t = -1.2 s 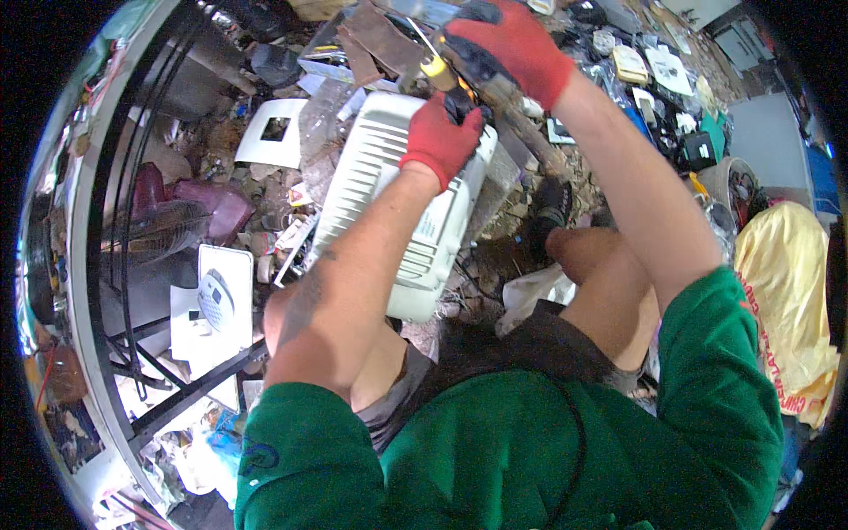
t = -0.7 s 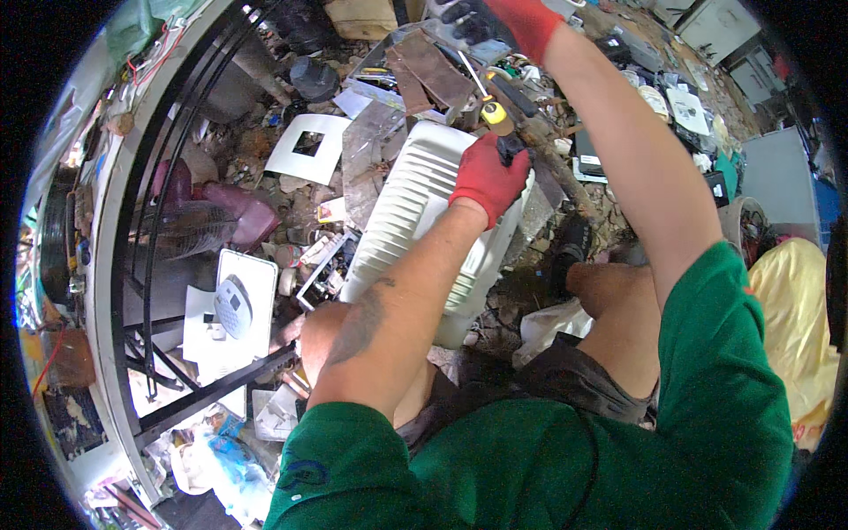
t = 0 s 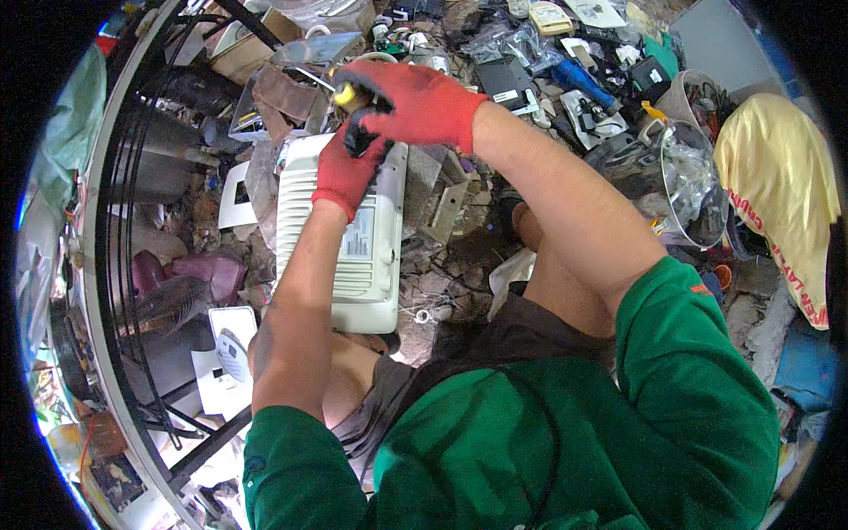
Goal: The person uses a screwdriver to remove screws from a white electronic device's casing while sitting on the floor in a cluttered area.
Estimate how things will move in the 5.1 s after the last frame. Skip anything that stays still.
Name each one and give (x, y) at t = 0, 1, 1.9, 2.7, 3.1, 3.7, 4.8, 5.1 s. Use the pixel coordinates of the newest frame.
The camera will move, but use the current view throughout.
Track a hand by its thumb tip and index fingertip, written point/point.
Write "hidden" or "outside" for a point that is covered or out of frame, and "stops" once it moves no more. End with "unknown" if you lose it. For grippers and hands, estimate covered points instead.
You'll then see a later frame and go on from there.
white ribbed plastic device casing: (341, 233) (336, 236) (323, 214) (313, 218) stops
black screwdriver with yellow cap: (351, 106) (360, 179) (372, 204) (400, 158) (400, 169) (384, 178) (379, 181) (387, 185)
left hand: (370, 146)/(363, 128) (285, 309)/(303, 313) (236, 240)/(218, 229) (403, 200)/(402, 189) (404, 204)/(401, 190) (398, 208)/(386, 184) (388, 212)/(384, 190) (396, 212)/(394, 194)
right hand: (360, 124)/(338, 81) (370, 196)/(362, 165) (363, 230)/(368, 208) (410, 175)/(383, 140) (411, 188)/(386, 152) (398, 195)/(377, 161) (388, 200)/(398, 163) (404, 202)/(384, 171)

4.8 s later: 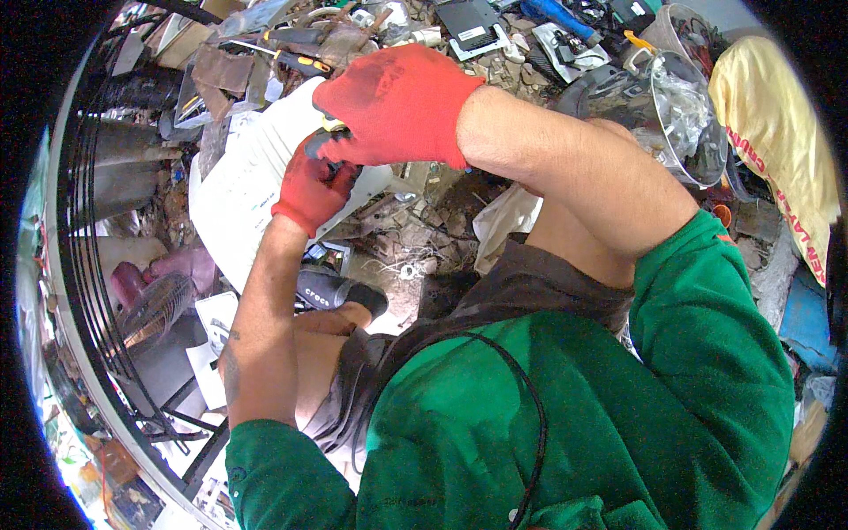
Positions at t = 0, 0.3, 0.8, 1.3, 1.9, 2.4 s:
black screwdriver with yellow cap: (334, 132) (342, 136) (345, 145) (341, 166) hidden hidden
left hand: (353, 165)/(346, 143) (360, 164)/(357, 144) (363, 162)/(357, 146) (367, 166)/(361, 144) (373, 162)/(361, 140) (374, 159)/(361, 145)
right hand: (338, 152)/(347, 109) (355, 151)/(330, 119) (360, 150)/(320, 127) (372, 159)/(336, 149) (331, 150)/(356, 143) (376, 164)/(355, 153)

